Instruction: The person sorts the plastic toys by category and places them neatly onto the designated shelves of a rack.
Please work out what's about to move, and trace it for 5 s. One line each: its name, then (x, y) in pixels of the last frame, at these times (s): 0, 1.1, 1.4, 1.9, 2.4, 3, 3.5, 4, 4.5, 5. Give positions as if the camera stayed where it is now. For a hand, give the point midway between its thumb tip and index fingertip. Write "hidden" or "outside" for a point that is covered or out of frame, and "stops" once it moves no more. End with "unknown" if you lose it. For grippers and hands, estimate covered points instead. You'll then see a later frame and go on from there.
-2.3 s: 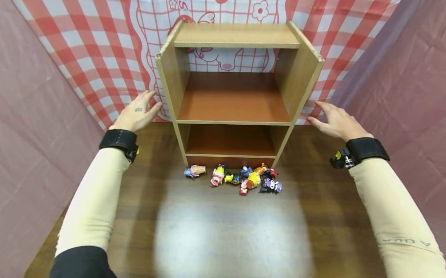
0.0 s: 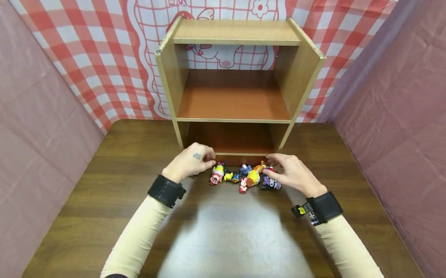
yellow Pikachu figure with black hat: (233, 177) (240, 177) (240, 177) (240, 176) (236, 176) (232, 175) (231, 174) (232, 176) (234, 171) (232, 165)
left hand: (219, 162) (242, 179) (242, 178) (239, 177) (236, 176) (231, 175) (233, 175) (235, 176) (236, 171) (234, 166)
right hand: (269, 165) (247, 175) (248, 174) (249, 172) (244, 174) (238, 173) (237, 175) (237, 176) (239, 172) (239, 167)

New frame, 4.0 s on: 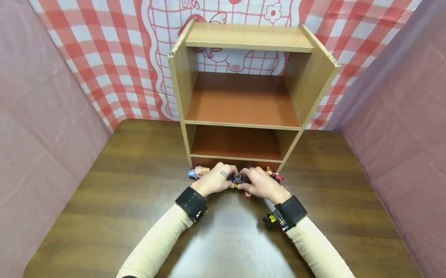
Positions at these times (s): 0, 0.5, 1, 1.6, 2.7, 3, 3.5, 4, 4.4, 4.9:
yellow Pikachu figure with black hat: (238, 181) (240, 176) (239, 170) (240, 163) (239, 149) (238, 147) (239, 145) stops
left hand: (241, 180) (242, 176) (241, 171) (243, 163) (242, 146) (242, 145) (242, 142) (242, 140) (242, 138) (241, 136)
right hand: (243, 181) (245, 177) (245, 172) (246, 166) (246, 152) (245, 150) (246, 146) (246, 144) stops

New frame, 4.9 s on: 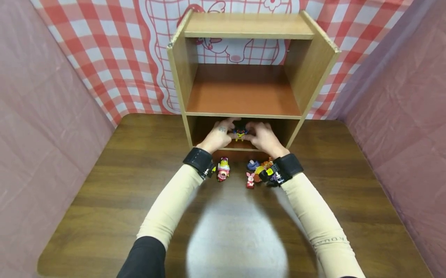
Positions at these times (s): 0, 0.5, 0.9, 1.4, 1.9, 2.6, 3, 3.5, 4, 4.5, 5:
pink bear figure: (224, 170) (224, 170) (224, 170) (224, 170) (224, 170) (221, 168) (223, 167) (223, 167) (225, 166) (228, 163) (231, 161)
left hand: (242, 127) (240, 131) (237, 129) (222, 142) (222, 164) (225, 174) (224, 174) (225, 173) (227, 168) (230, 163) (235, 161)
right hand: (247, 134) (247, 134) (249, 132) (255, 140) (247, 152) (226, 164) (228, 164) (229, 166) (230, 167) (232, 166) (236, 167)

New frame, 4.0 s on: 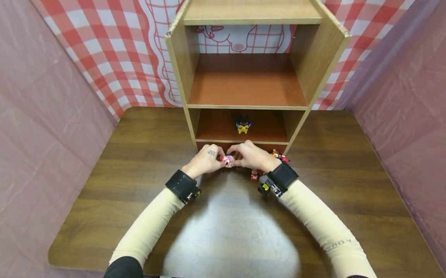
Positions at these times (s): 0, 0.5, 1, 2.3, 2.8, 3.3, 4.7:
pink bear figure: (227, 161) (230, 158) (234, 157) (226, 157) (224, 149) (220, 139) (214, 127)
left hand: (230, 162) (233, 157) (238, 155) (230, 158) (227, 149) (223, 139) (216, 126)
right hand: (233, 161) (235, 160) (240, 160) (233, 160) (231, 153) (228, 143) (221, 130)

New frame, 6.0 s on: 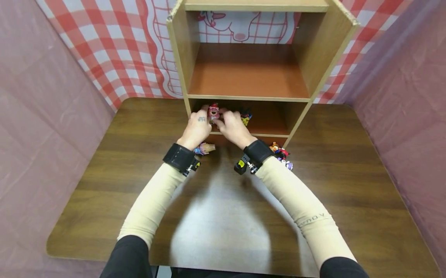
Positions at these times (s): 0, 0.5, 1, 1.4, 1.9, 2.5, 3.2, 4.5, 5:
blue and pink ice-cream cone figure: (205, 148) (205, 148) (205, 148) (205, 148) (205, 148) (203, 150) (208, 149) (231, 152) (239, 151)
left hand: (214, 116) (213, 109) (210, 113) (208, 122) (197, 140) (201, 152) (209, 150) (234, 152) (242, 151)
right hand: (219, 118) (218, 117) (218, 116) (220, 116) (217, 132) (212, 148) (216, 148) (236, 154) (244, 154)

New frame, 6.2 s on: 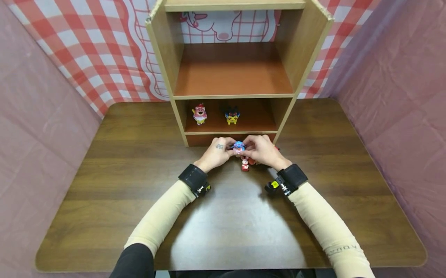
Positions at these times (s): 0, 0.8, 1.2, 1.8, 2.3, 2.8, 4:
blue and pink ice-cream cone figure: (238, 148) (245, 146) (252, 139) (262, 126) (262, 119) (265, 117) (266, 113)
left hand: (242, 148) (250, 145) (256, 138) (266, 124) (266, 119) (268, 116) (268, 111)
right hand: (244, 151) (251, 146) (258, 139) (268, 125) (269, 122) (267, 123) (270, 119)

